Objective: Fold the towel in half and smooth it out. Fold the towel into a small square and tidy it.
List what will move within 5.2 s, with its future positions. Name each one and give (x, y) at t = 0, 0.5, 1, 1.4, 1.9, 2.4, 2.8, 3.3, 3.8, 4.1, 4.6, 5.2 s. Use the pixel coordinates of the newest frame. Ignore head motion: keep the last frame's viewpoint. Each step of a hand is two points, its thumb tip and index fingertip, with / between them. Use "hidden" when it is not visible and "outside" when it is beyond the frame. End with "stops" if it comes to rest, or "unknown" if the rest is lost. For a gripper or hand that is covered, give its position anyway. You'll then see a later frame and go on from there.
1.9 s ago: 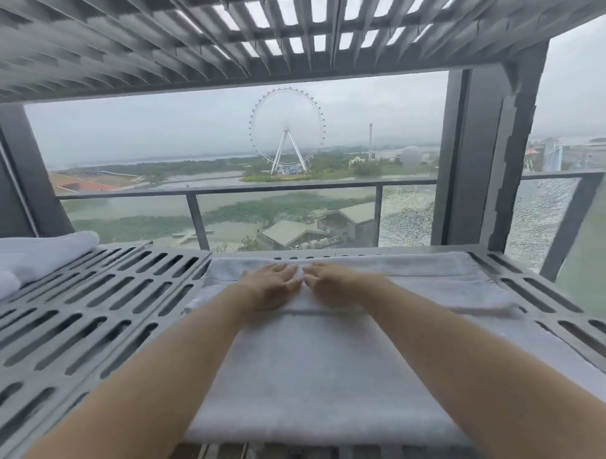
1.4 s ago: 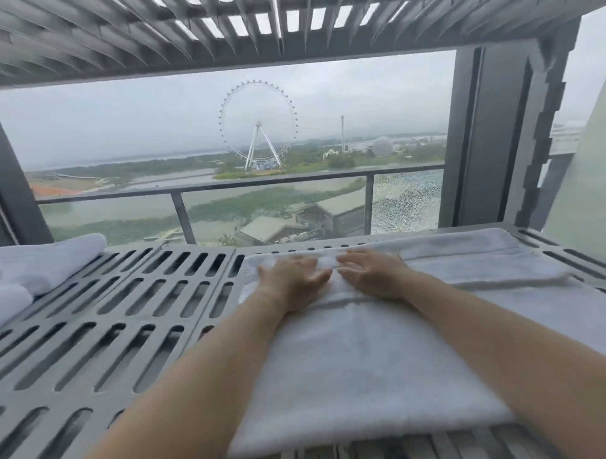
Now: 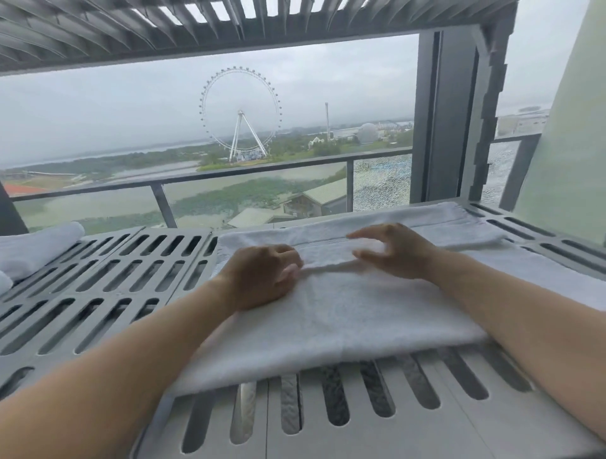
white towel: (360, 279) (360, 279) (357, 266) (355, 262) (345, 249) (336, 246) (335, 260) (342, 279) (342, 274) (340, 272) (340, 272) (343, 265)
left hand: (299, 270)/(305, 258) (314, 291)/(284, 274) (366, 369)/(362, 339) (305, 346)/(346, 332) (294, 238)/(303, 243) (288, 203)/(290, 210) (313, 224)/(307, 225) (335, 230)/(317, 234) (337, 218)/(325, 222) (339, 214)/(328, 213) (316, 234)/(305, 232) (307, 225)/(291, 228)
right hand: (353, 253)/(346, 237) (403, 273)/(398, 279) (462, 358)/(442, 326) (498, 325)/(469, 316) (445, 219)/(443, 223) (396, 190)/(404, 196) (374, 211)/(377, 211) (366, 225)/(374, 221) (352, 218)/(355, 219) (350, 210)/(355, 207) (351, 215)/(354, 215) (353, 217)/(359, 218)

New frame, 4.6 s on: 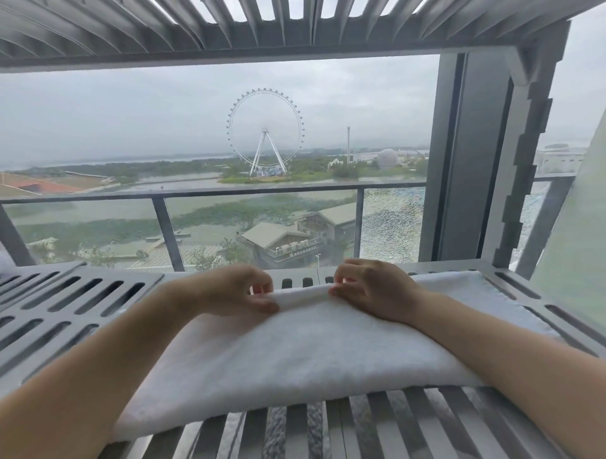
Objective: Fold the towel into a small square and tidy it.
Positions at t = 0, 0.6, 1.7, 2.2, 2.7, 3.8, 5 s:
white towel: (322, 341) (319, 333) (305, 340) (303, 343) (326, 339) (347, 336) (336, 335)
left hand: (279, 305)/(261, 304) (271, 289)/(251, 290) (227, 290)/(213, 295) (217, 296)/(182, 316) (360, 292)/(346, 282) (367, 277)/(355, 290) (313, 269)/(310, 267)
right hand: (328, 284)/(336, 282) (331, 288)/(341, 287) (272, 290)/(281, 293) (314, 292)/(327, 293) (371, 289)/(373, 282) (399, 270)/(413, 284) (344, 283)/(343, 272)

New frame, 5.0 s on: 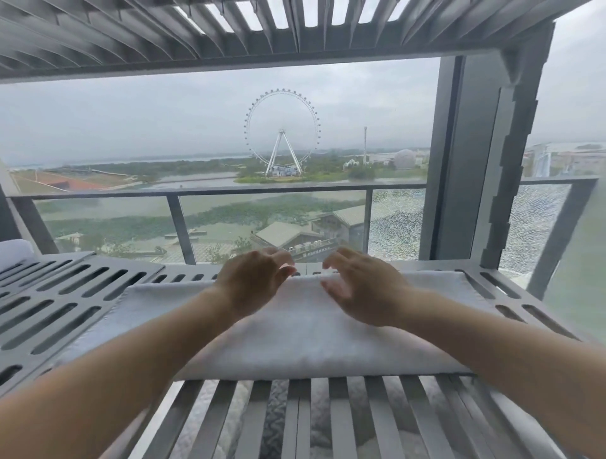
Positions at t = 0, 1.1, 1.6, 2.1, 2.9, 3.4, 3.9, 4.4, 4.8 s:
white towel: (308, 324) (305, 354) (305, 354) (253, 367) (234, 383) (287, 379) stops
left hand: (293, 263)/(292, 261) (292, 354)/(279, 315) (201, 321)/(215, 303) (186, 310)/(167, 313) (185, 297)/(221, 296) (280, 347)/(274, 300) (337, 332)/(314, 298) stops
right hand: (320, 276)/(322, 266) (337, 339)/(316, 311) (241, 325)/(234, 300) (216, 306)/(232, 308) (251, 330)/(254, 331) (366, 327)/(361, 295) (414, 324)/(402, 322) (433, 338)/(416, 320) (461, 324)/(447, 316)

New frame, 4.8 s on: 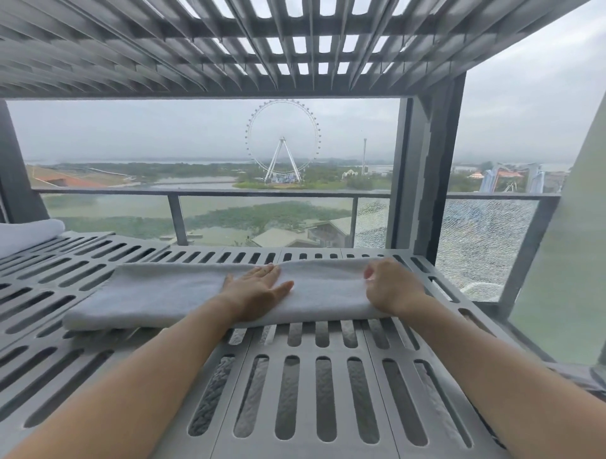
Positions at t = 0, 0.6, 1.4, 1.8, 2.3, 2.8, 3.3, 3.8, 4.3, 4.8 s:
white towel: (246, 292) (210, 287) (165, 269) (144, 279) (129, 286) (137, 287) (158, 286) (204, 280) (187, 284) (151, 283)
left hand: (289, 283)/(279, 264) (284, 287)/(282, 260) (206, 233)/(206, 234) (162, 246)/(160, 259) (108, 269)/(105, 281) (90, 268)/(88, 250) (119, 250)/(93, 249) (188, 234)/(188, 240) (180, 246)/(170, 251) (142, 274)/(165, 259)
right hand: (371, 278)/(366, 276) (333, 257)/(341, 245) (225, 288)/(246, 226) (230, 279)/(222, 255) (223, 292)/(193, 274) (223, 286)/(181, 269) (217, 244)/(203, 235) (270, 250)/(271, 244) (250, 265)/(262, 246) (243, 265)/(240, 257)

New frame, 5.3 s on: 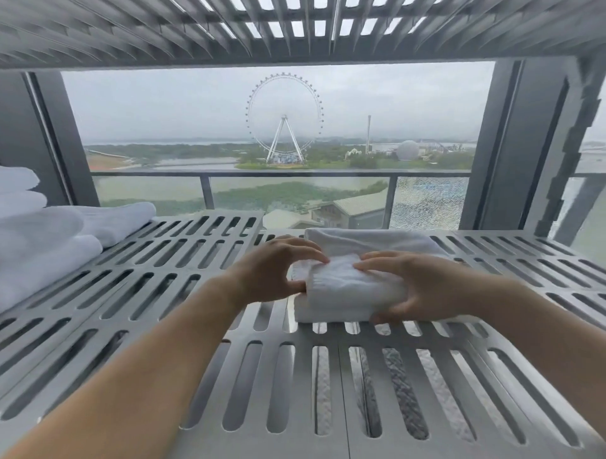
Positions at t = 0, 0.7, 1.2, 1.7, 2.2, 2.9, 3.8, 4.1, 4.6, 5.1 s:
white towel: (369, 274) (373, 273) (360, 270) (368, 277) (370, 280) (385, 268) (375, 261) (370, 276) (370, 276) (366, 269)
left hand: (313, 284)/(331, 257) (311, 268)/(324, 260) (297, 267)/(315, 257) (330, 249)/(351, 246) (386, 292)/(373, 251) (383, 287)/(386, 247) (330, 273)/(355, 253) (358, 248)/(364, 241) (353, 256)/(345, 235) (351, 234)/(339, 233)
right hand: (371, 323)/(349, 264) (361, 297)/(342, 261) (369, 295)/(345, 270) (404, 247)/(394, 235) (371, 260)/(371, 238) (417, 244)/(400, 223) (365, 251)/(363, 234) (365, 264)/(351, 246) (366, 247)/(366, 229) (358, 230)/(359, 236)

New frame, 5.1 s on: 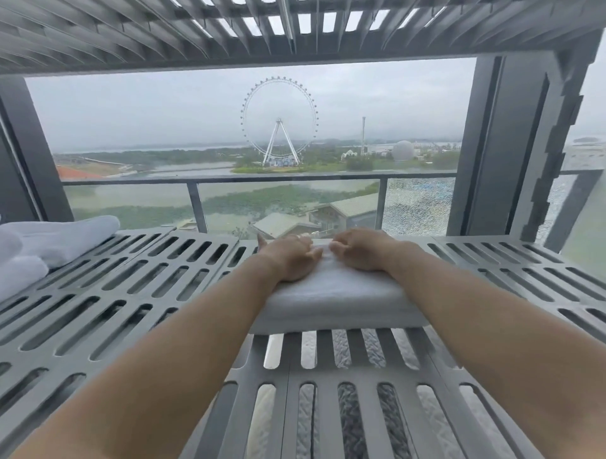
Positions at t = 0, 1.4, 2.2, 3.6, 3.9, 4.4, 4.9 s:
white towel: (336, 286) (336, 290) (344, 291) (356, 286) (356, 286) (340, 281) (302, 295)
left hand: (320, 247)/(310, 245) (313, 248)/(283, 258) (341, 276)/(345, 248) (360, 255)/(357, 247) (333, 253)/(311, 245) (328, 329)/(338, 280) (290, 338)/(295, 291)
right hand: (329, 242)/(332, 248) (322, 226)/(338, 241) (347, 263)/(332, 254) (343, 256)/(334, 259) (336, 266)/(323, 247) (380, 328)/(351, 283) (346, 325)/(328, 293)

